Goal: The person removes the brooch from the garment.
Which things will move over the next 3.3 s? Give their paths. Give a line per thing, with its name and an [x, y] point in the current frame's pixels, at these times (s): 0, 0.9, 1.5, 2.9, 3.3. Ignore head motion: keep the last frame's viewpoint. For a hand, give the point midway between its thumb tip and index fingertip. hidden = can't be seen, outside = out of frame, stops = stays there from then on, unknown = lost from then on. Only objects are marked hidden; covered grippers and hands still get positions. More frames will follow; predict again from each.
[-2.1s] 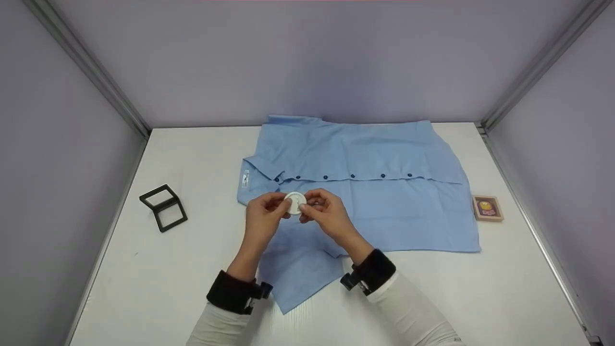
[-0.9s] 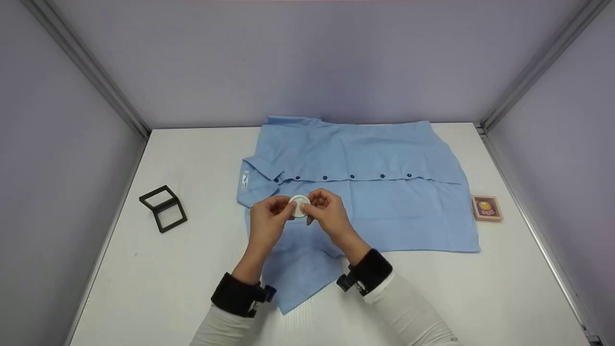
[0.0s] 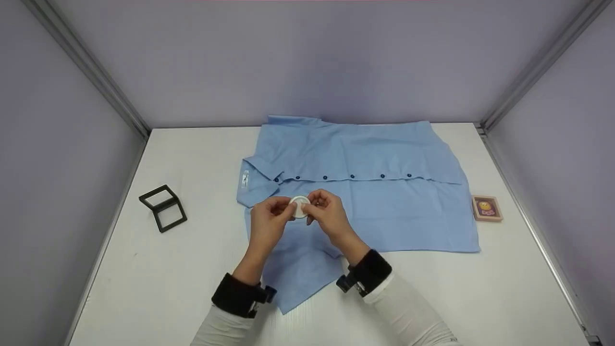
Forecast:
round green and white brooch: [300, 207] [300, 201] [298, 206] [232, 214] [195, 217]
left hand: [294, 202] [291, 197] [291, 204] [225, 216] [187, 218]
right hand: [302, 205] [303, 202] [303, 212] [320, 220] [334, 222]

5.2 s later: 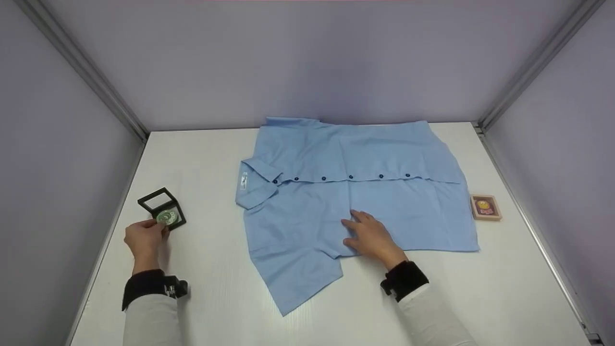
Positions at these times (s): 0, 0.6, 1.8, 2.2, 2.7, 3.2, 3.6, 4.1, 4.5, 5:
black hinged display case: [163, 210] [163, 210] [168, 214] [169, 220] [170, 223] [171, 223] [172, 222] [173, 222] stops
left hand: [158, 222] [153, 223] [161, 196] [163, 206] [162, 225] [168, 231] [171, 231] [171, 232] [172, 229] [172, 216]

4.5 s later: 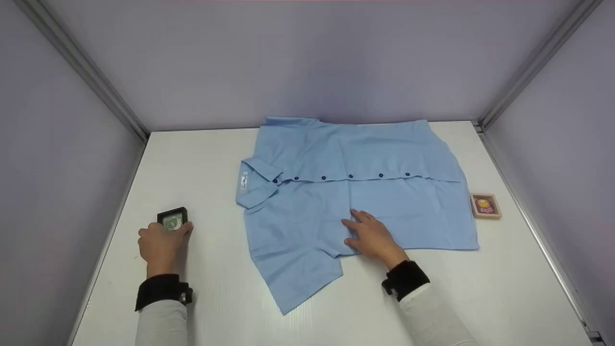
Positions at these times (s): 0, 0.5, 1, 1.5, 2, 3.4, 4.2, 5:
left hand: [173, 229] [173, 216] [178, 219] [177, 217] [177, 217] [177, 214] [179, 213] [181, 222]

